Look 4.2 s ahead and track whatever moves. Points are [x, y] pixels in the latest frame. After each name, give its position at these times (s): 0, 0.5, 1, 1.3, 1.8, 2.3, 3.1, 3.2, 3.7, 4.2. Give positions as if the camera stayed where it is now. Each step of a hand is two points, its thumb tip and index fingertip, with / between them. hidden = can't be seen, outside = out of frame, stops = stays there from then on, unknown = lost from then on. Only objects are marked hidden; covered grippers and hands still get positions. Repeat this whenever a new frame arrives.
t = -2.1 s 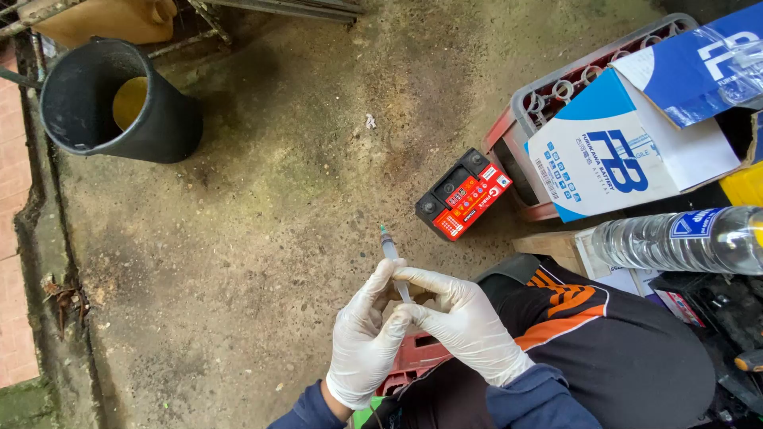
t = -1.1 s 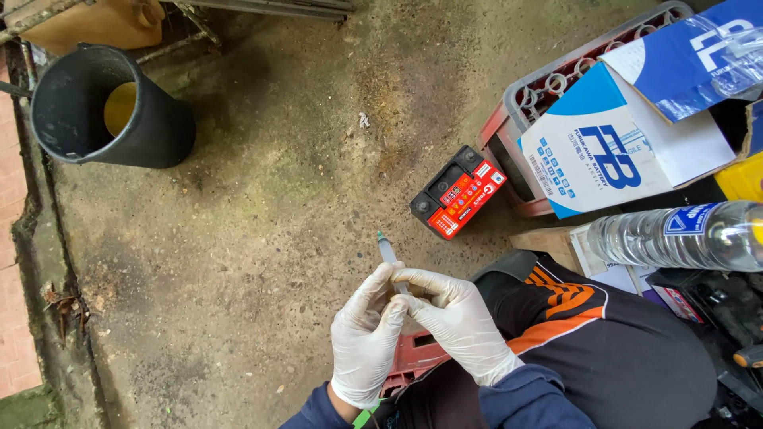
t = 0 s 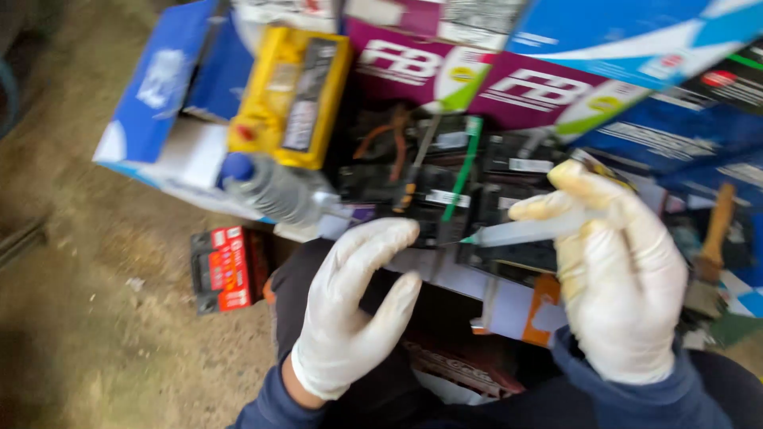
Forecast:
clear plastic syringe with needle: [531, 230] [606, 211] [591, 207] [575, 202] [575, 203] [573, 203] [568, 199] stops
left hand: [411, 276]/[407, 231] [552, 173]/[558, 139] [557, 197]/[581, 173] [570, 224]/[587, 206] [570, 230]/[582, 211] [568, 231]/[582, 212] [562, 221]/[564, 213] [561, 220]/[562, 212] [562, 220]/[563, 212] [564, 221]/[573, 209]
right hand: [599, 227]/[567, 178] [637, 195]/[613, 168] [610, 198]/[589, 173] [586, 199]/[575, 166] [593, 205]/[569, 173] [590, 204]/[565, 173] [583, 184]/[565, 170] [581, 181]/[566, 170] [584, 174]/[569, 167] [592, 170]/[577, 162]

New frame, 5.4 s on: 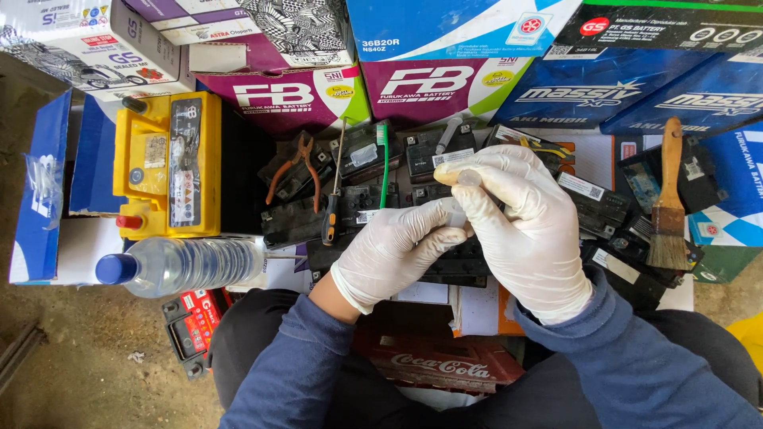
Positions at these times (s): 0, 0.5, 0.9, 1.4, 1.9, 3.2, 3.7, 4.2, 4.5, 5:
clear plastic syringe with needle: [458, 212] [459, 213] [460, 211] [456, 212] [462, 226] [457, 226] [466, 225] [468, 224] stops
left hand: [459, 236]/[473, 222] [459, 237]/[473, 222] [462, 235]/[475, 216] [462, 231]/[463, 236] [458, 205]/[482, 220] [452, 206]/[479, 200] [462, 201]/[476, 230] [460, 209]/[482, 231] [462, 210]/[486, 229] [466, 207]/[492, 227]
right hand: [458, 183]/[447, 173] [461, 182]/[446, 171] [466, 182]/[454, 164] [458, 188]/[449, 178] [466, 191]/[454, 178] [456, 188]/[445, 182] [467, 183]/[455, 180] [472, 174]/[458, 171] [482, 164]/[464, 162] [487, 162]/[469, 156]

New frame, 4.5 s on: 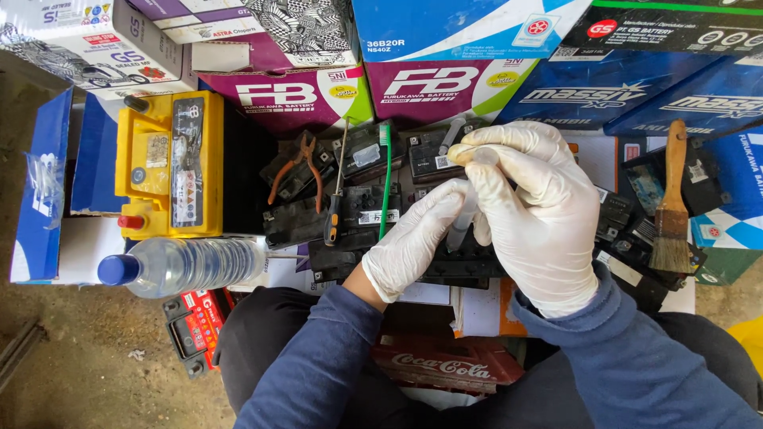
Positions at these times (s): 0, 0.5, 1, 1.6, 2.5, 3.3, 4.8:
clear plastic syringe with needle: [466, 211] [467, 210] [471, 207] [472, 204] [491, 213] outside outside
left hand: [458, 199]/[481, 219] [461, 196]/[488, 217] [464, 199]/[491, 223] [461, 200]/[492, 221] [478, 223]/[506, 233] outside outside
right hand: [477, 153]/[460, 151] [482, 150]/[464, 145] [485, 144]/[472, 137] [479, 144]/[473, 138] [544, 240]/[566, 158] outside outside

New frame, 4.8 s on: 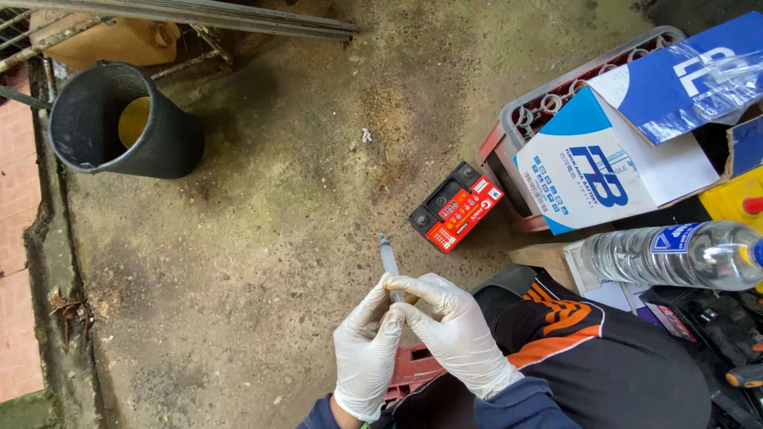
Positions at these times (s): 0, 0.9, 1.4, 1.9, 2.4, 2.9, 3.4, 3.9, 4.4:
clear plastic syringe with needle: [392, 272] [436, 269] [653, 383] outside outside outside outside outside outside
left hand: [401, 314]/[386, 280] [440, 314]/[434, 276] [632, 411]/[648, 366] outside outside outside outside outside outside
right hand: [395, 308]/[386, 282] [455, 299]/[454, 275] [642, 425]/[665, 395] outside outside outside outside outside outside

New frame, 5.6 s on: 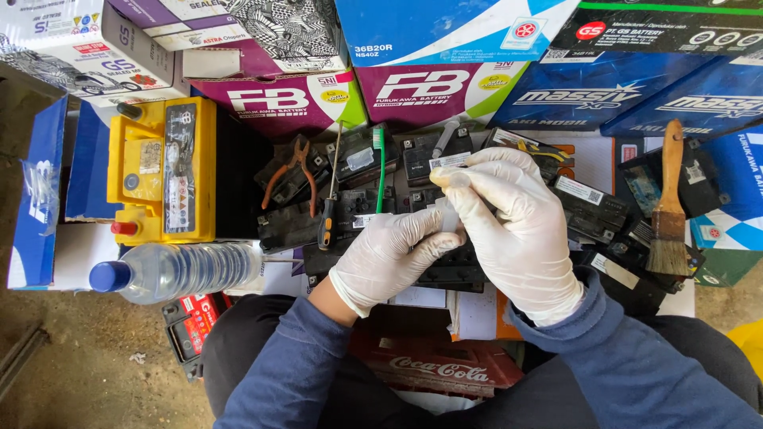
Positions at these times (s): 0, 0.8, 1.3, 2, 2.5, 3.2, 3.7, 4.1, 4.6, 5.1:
clear plastic syringe with needle: [449, 216] [454, 213] [457, 215] [456, 214] [457, 214] [459, 216] [459, 216] [465, 216] stops
left hand: [454, 244]/[465, 228] [457, 245]/[468, 227] [460, 248]/[472, 230] [460, 249]/[472, 235] [459, 252]/[470, 238] [459, 254]/[471, 238] [460, 253]/[472, 241] [463, 253]/[473, 235] [468, 252]/[483, 226] [465, 251]/[479, 228]
right hand: [455, 182]/[441, 175] [460, 171]/[447, 158] [466, 169]/[447, 159] [462, 156]/[446, 148] [466, 158]/[446, 147] [467, 157]/[450, 144] [467, 157]/[451, 143] [479, 152]/[463, 139] [486, 162]/[480, 144] [478, 152]/[465, 135]

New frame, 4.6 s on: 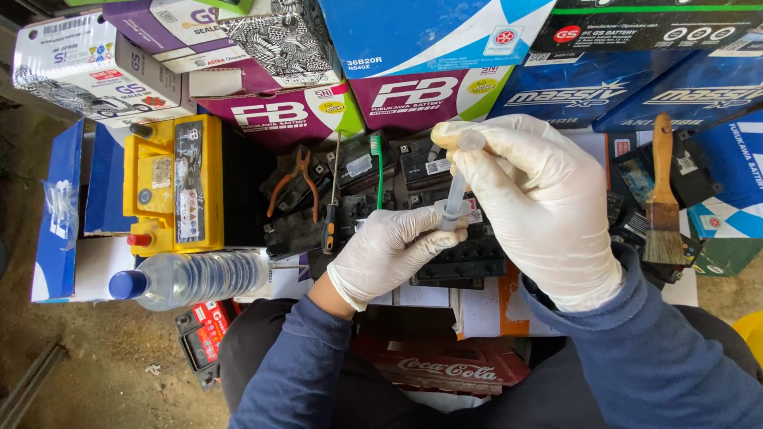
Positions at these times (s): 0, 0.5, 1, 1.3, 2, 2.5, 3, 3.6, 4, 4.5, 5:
clear plastic syringe with needle: [452, 210] [449, 210] [463, 205] [458, 231] [452, 260] outside outside outside outside outside [277, 333]
left hand: [455, 243]/[469, 217] [453, 242]/[466, 220] [453, 243]/[469, 217] [432, 259]/[440, 208] [380, 336]/[391, 307] outside outside outside outside outside outside/[208, 386]
right hand: [460, 153]/[452, 137] [453, 145]/[440, 131] [456, 210]/[441, 188] [475, 226]/[453, 198] [504, 261]/[487, 231] outside outside outside outside outside [301, 396]/[293, 376]

